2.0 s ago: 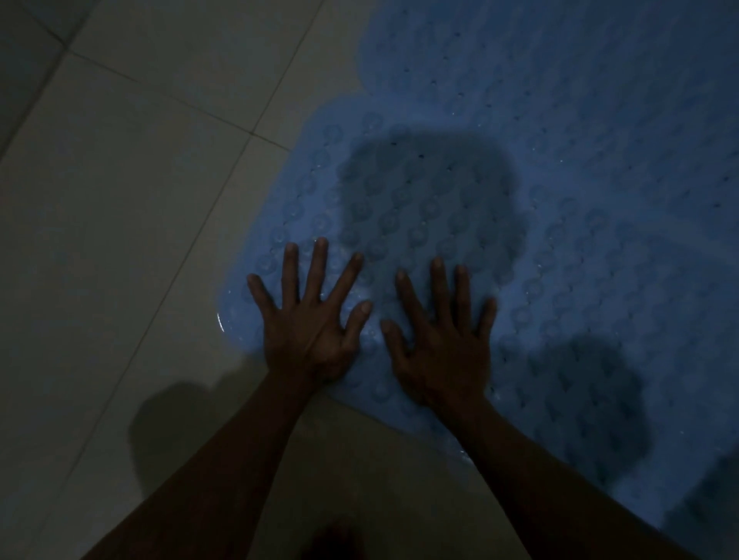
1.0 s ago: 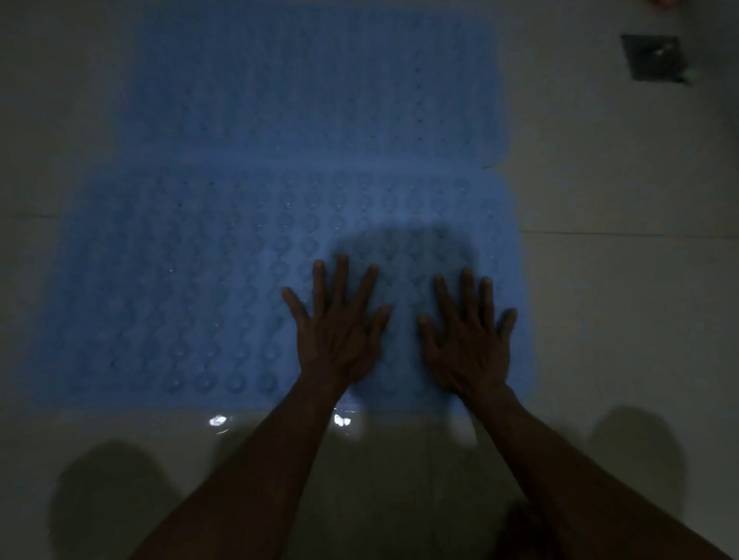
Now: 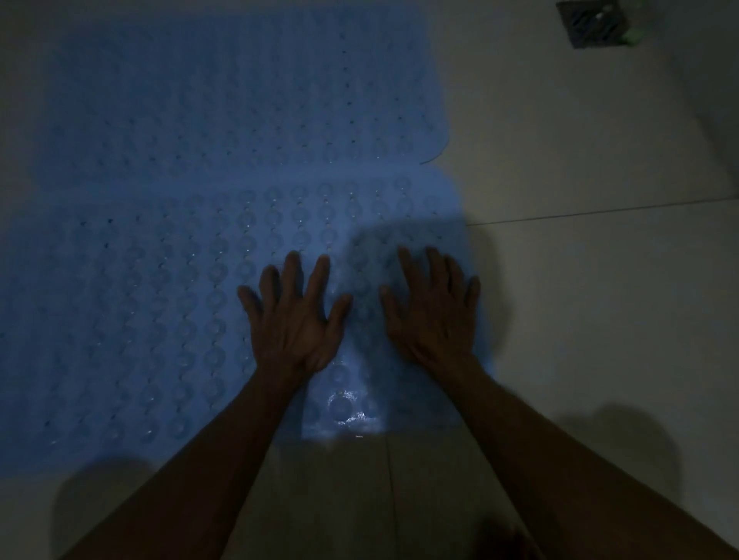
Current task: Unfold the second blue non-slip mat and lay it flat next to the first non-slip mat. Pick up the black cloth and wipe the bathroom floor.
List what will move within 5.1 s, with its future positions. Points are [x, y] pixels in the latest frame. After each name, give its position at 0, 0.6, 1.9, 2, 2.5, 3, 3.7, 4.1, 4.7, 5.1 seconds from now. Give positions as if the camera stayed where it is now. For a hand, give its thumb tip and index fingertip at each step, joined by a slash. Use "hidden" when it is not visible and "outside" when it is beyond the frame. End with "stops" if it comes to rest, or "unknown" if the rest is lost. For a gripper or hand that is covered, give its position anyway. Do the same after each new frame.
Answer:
left hand: [346, 293]/[321, 256] [354, 212]/[335, 177] [352, 213]/[343, 182] [351, 213]/[342, 181] [338, 229]/[323, 197] [214, 117]/[192, 90] unknown
right hand: [385, 290]/[405, 250] [374, 214]/[398, 176] [378, 215]/[383, 182] [378, 214]/[383, 178] [370, 223]/[382, 190] [323, 131]/[352, 102] unknown

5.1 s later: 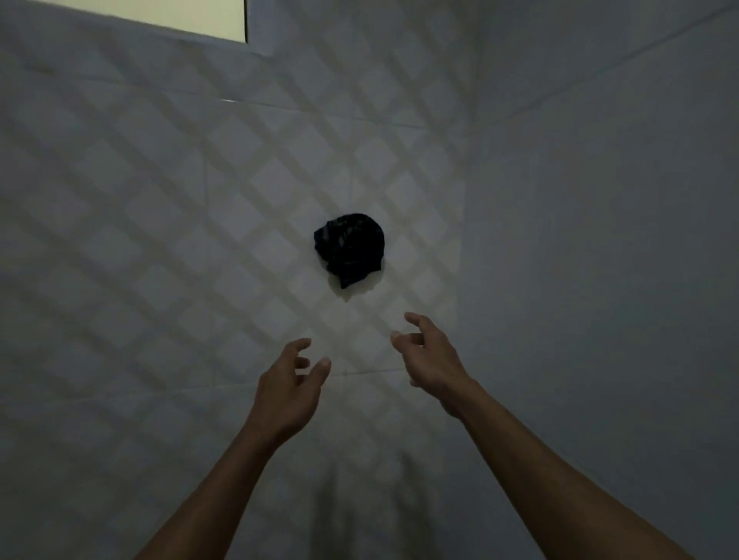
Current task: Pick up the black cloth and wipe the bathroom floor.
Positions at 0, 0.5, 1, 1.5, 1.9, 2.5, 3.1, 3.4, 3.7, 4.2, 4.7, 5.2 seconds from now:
black striped cloth: [350, 247] [350, 247] [354, 248] [355, 241] [355, 299] [344, 535] outside outside outside outside outside outside
left hand: [326, 354]/[310, 335] [349, 265]/[329, 248] [353, 227]/[340, 207] [349, 218]/[342, 220] [353, 268]/[350, 279] [329, 496]/[316, 515] outside outside outside outside outside outside
right hand: [393, 329]/[405, 312] [384, 263]/[392, 256] [369, 234]/[389, 232] [376, 231]/[373, 231] [375, 283]/[372, 282] [363, 511]/[371, 518] outside outside outside outside outside outside

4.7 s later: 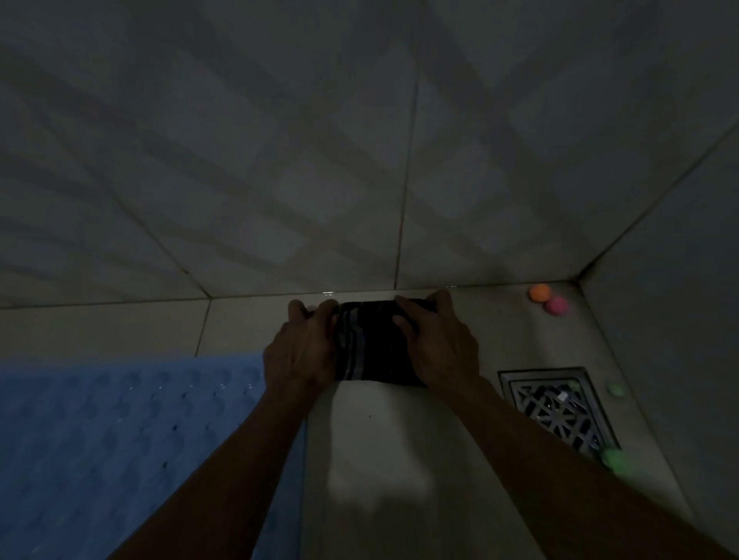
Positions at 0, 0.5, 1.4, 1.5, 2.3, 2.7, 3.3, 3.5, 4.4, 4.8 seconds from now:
black striped cloth: [372, 341] [369, 333] [367, 363] [367, 374] [355, 481] [356, 513] outside outside outside outside
left hand: [336, 330]/[332, 299] [351, 328]/[343, 298] [354, 357]/[344, 318] [353, 369]/[343, 330] [344, 474]/[334, 418] [346, 510]/[335, 446] outside outside outside outside
right hand: [400, 312]/[404, 294] [383, 331]/[395, 294] [376, 367]/[388, 316] [375, 378]/[388, 325] [364, 495]/[385, 419] [366, 533]/[391, 452] outside outside outside outside

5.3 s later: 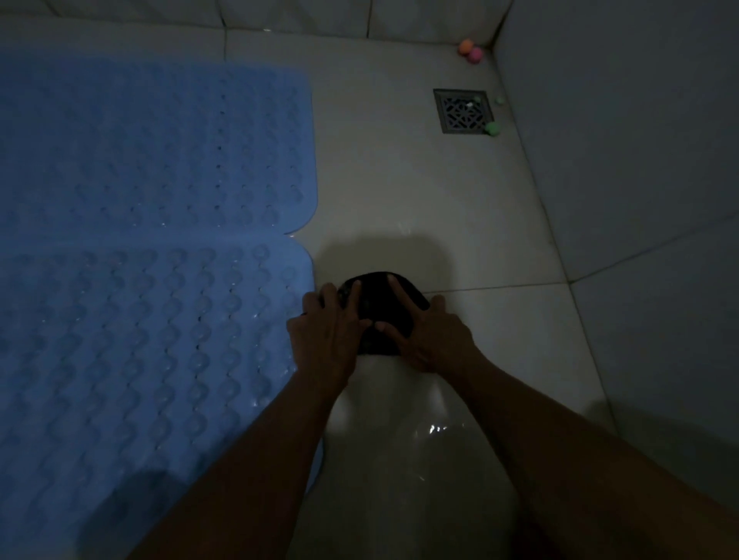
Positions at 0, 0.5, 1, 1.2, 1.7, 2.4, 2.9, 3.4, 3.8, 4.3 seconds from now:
black striped cloth: [376, 312] [382, 313] [385, 313] [384, 313] [393, 394] [347, 533] outside outside outside outside
left hand: [366, 317]/[351, 280] [363, 320]/[356, 272] [357, 329]/[355, 274] [362, 321]/[356, 272] [378, 396]/[357, 353] [338, 554]/[301, 510] outside outside outside outside
right hand: [380, 321]/[396, 275] [389, 319]/[395, 274] [394, 319]/[400, 274] [395, 320]/[402, 273] [401, 403]/[407, 346] [365, 550]/[355, 483] outside/[266, 531] outside outside outside

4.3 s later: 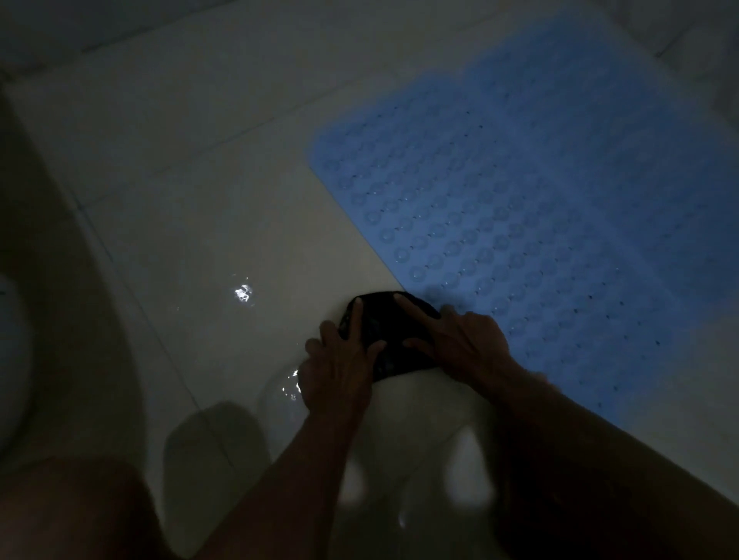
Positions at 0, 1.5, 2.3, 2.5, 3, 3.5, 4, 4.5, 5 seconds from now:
black striped cloth: [386, 333] [307, 208] [277, 140] [283, 119] [315, 100] [359, 73] [408, 54] [442, 40] [462, 28]
left hand: [378, 334]/[352, 295] [300, 212]/[267, 187] [270, 137]/[246, 107] [275, 118]/[258, 87] [305, 97]/[297, 68] [350, 69]/[340, 42] [396, 56]/[397, 20] [436, 36]/[435, 10] [460, 16]/outside
right hand: [404, 333]/[400, 286] [322, 199]/[312, 159] [288, 147]/[293, 115] [295, 113]/[305, 82] [327, 98]/[343, 72] [373, 69]/[385, 46] [424, 54]/[437, 37] [458, 38]/[474, 27] [466, 36]/[487, 31]

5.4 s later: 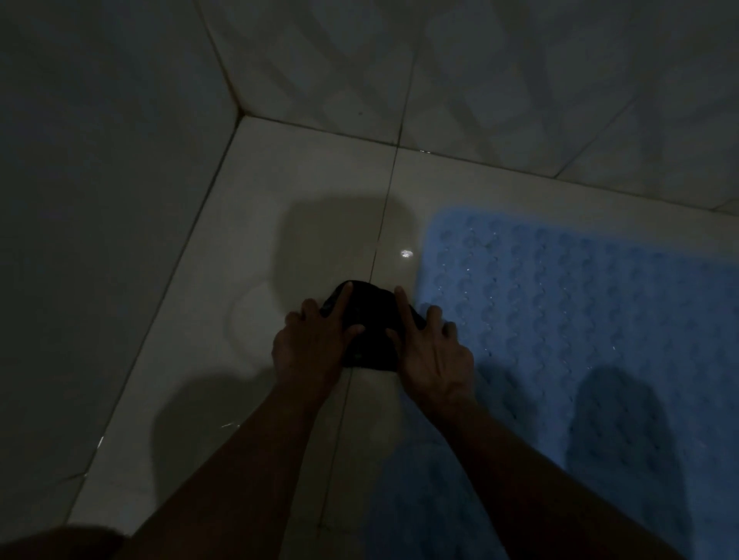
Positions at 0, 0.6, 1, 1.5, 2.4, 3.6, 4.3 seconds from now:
black striped cloth: [372, 326] [374, 292] [376, 275] [389, 227] [450, 182] [581, 210] [639, 220]
left hand: [359, 319]/[344, 276] [364, 284]/[349, 245] [364, 274]/[345, 243] [378, 222]/[361, 192] [440, 175]/[423, 146] [578, 205]/[560, 171] [634, 214]/[618, 180]
right hand: [390, 326]/[404, 285] [395, 293]/[401, 252] [397, 281]/[395, 249] [410, 228]/[410, 195] [473, 175]/[474, 146] [603, 217]/[593, 202] [666, 221]/[672, 197]

